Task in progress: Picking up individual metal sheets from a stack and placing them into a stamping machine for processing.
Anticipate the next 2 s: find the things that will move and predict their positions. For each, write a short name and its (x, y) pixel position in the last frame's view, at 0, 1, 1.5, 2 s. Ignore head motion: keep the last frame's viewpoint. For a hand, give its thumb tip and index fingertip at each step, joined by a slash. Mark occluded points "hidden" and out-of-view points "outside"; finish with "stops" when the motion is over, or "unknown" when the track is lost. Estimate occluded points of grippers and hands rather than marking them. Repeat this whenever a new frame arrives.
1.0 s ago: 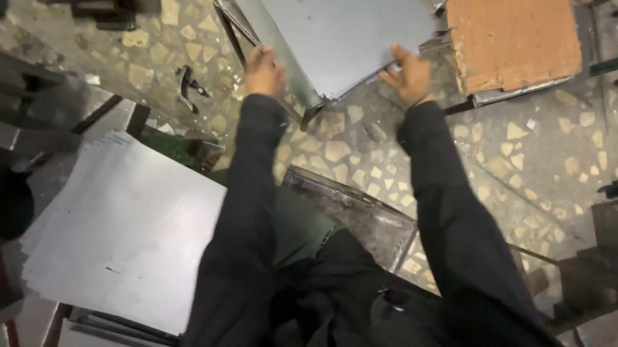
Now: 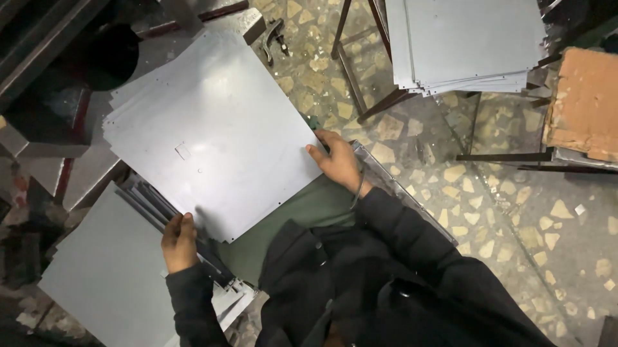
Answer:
square gray metal sheet: (212, 138) (207, 147) (205, 153) (190, 164)
left hand: (187, 215)/(177, 217) (191, 218)/(189, 215) (200, 212)/(198, 211) (180, 203)/(183, 215)
right hand: (307, 149)/(315, 135) (298, 151)/(314, 127) (296, 159)/(308, 130) (292, 188)/(295, 168)

